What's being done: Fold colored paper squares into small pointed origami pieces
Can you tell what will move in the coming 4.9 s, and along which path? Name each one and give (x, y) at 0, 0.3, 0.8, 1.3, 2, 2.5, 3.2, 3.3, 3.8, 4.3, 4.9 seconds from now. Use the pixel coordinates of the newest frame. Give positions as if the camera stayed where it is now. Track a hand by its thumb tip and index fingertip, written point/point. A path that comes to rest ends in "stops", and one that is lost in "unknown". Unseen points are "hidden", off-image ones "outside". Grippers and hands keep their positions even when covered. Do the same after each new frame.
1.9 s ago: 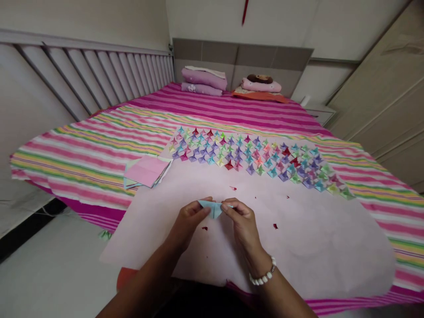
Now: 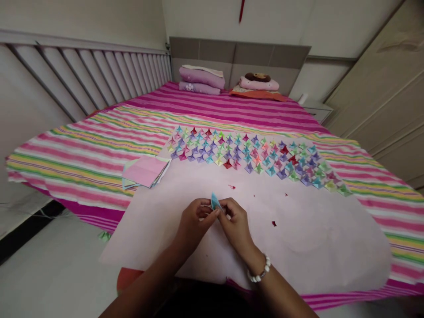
light blue origami piece: (215, 202) (213, 209) (219, 207) (220, 208) (218, 208) (214, 202) (212, 205) (210, 207) (210, 217) (208, 217) (214, 208)
left hand: (218, 211)/(213, 205) (213, 210)/(213, 206) (215, 209)/(215, 203) (214, 212)/(210, 192) (211, 215)/(219, 214) (212, 209)/(211, 208) (216, 206)/(210, 195) (215, 203)/(212, 209) (216, 203)/(211, 214) (212, 199)/(210, 213) (215, 211)/(207, 209)
right hand: (216, 208)/(213, 208) (219, 209)/(214, 205) (222, 204)/(220, 201) (221, 204)/(220, 206) (219, 205)/(219, 208) (214, 213)/(213, 208) (211, 212)/(214, 220) (210, 213)/(213, 222) (215, 210)/(216, 214) (214, 211)/(216, 217) (220, 206)/(220, 199)

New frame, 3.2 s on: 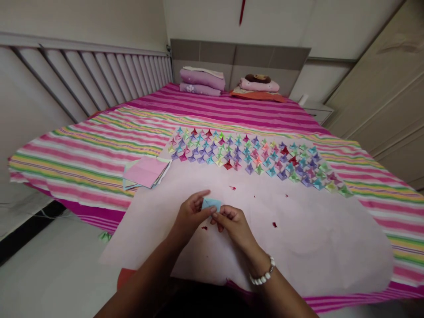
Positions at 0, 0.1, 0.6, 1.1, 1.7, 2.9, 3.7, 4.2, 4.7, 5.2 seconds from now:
light blue origami piece: (212, 206) (210, 208) (211, 217) (209, 218) (214, 209) (214, 205) (214, 201) (213, 213) stops
left hand: (216, 207)/(210, 196) (216, 204)/(212, 210) (216, 204)/(212, 215) (213, 200)/(210, 214) (215, 212)/(207, 210) (214, 209)/(207, 195) (214, 208)/(215, 215) (213, 220)/(214, 222) (205, 202)/(213, 204) (215, 212)/(215, 210)
right hand: (211, 212)/(215, 221) (210, 214)/(213, 223) (215, 211)/(217, 215) (215, 212)/(216, 218) (220, 206)/(221, 200) (216, 210)/(219, 210) (220, 206)/(219, 211) (219, 216)/(214, 202) (221, 209)/(222, 210) (217, 213)/(218, 210)

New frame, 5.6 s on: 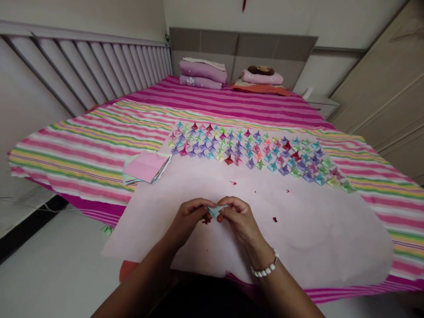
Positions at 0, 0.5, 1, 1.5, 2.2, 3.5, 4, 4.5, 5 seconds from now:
light blue origami piece: (215, 211) (214, 209) (211, 207) (215, 204) (217, 206) (217, 201) (216, 205) (213, 207) (216, 205)
left hand: (209, 207)/(214, 207) (215, 209)/(212, 196) (207, 198)/(212, 201) (212, 204)/(216, 205) (214, 205)/(216, 203) (215, 205)/(217, 205) (216, 201)/(216, 207) (213, 197)/(211, 211) (215, 201)/(216, 205)
right hand: (220, 209)/(220, 205) (216, 207)/(217, 203) (217, 204)/(217, 207) (222, 200)/(219, 207) (217, 206)/(218, 206) (216, 208)/(218, 206) (213, 210)/(218, 212) (211, 211)/(213, 220) (216, 209)/(217, 202)

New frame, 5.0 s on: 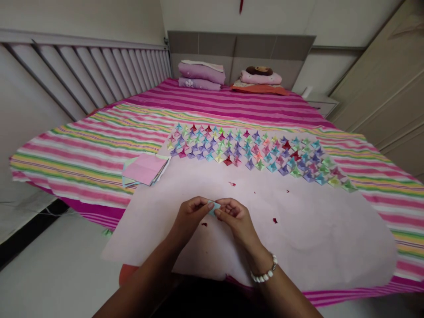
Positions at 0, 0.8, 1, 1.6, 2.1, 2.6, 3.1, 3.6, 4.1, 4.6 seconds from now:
light blue origami piece: (215, 207) (214, 211) (214, 211) (215, 204) (216, 206) (214, 208) (216, 204) (219, 217) (216, 209) (213, 213)
left hand: (214, 203)/(215, 207) (215, 212)/(211, 210) (215, 211)/(211, 212) (215, 211)/(210, 213) (215, 211)/(211, 210) (215, 209)/(214, 217) (217, 210)/(218, 213) (214, 223)/(218, 223) (213, 210)/(213, 206) (212, 211)/(211, 210)
right hand: (215, 211)/(216, 204) (217, 211)/(218, 206) (216, 212)/(217, 207) (217, 213)/(218, 212) (216, 211)/(218, 200) (216, 212)/(219, 197) (220, 207)/(224, 190) (220, 219)/(216, 213) (218, 209)/(219, 209) (216, 213)/(218, 209)

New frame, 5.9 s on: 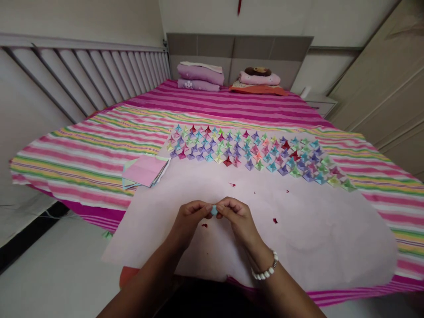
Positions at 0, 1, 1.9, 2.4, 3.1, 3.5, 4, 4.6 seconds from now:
light blue origami piece: (214, 210) (220, 195) (219, 192) (220, 191) (219, 191) (218, 190) (219, 189) (206, 178)
left hand: (211, 206)/(213, 211) (215, 197)/(219, 197) (215, 190)/(218, 191) (217, 190)/(220, 190) (211, 192)/(217, 190) (211, 191)/(218, 189) (212, 194)/(216, 191) (198, 181)/(201, 182)
right hand: (217, 206)/(217, 210) (222, 190)/(223, 195) (221, 191)/(219, 192) (222, 192)/(221, 192) (223, 193)/(222, 192) (225, 193)/(222, 194) (225, 193)/(221, 193) (227, 190)/(222, 188)

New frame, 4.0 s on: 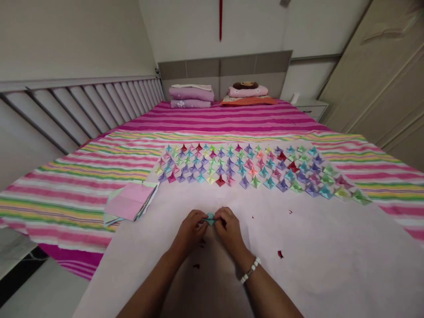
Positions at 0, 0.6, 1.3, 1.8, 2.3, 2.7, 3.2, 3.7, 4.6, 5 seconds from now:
light blue origami piece: (211, 218) (195, 208) (150, 177) (154, 178) stops
stack of colored paper squares: (131, 204) (131, 204) (131, 204) (131, 204) (131, 205) (129, 204) (127, 202) (122, 198) (127, 198) (127, 198)
pink paper square: (129, 201) (129, 201) (129, 201) (129, 201) (132, 196) (125, 200) (122, 199) (115, 194) stops
left hand: (205, 223)/(209, 219) (187, 210)/(191, 211) (145, 180)/(147, 181) (150, 181)/(152, 182) (142, 194)/(125, 188) (148, 204)/(136, 192) (143, 207)/(141, 197) (130, 209)/(130, 197) (130, 200)/(123, 195) (129, 200)/(124, 196)

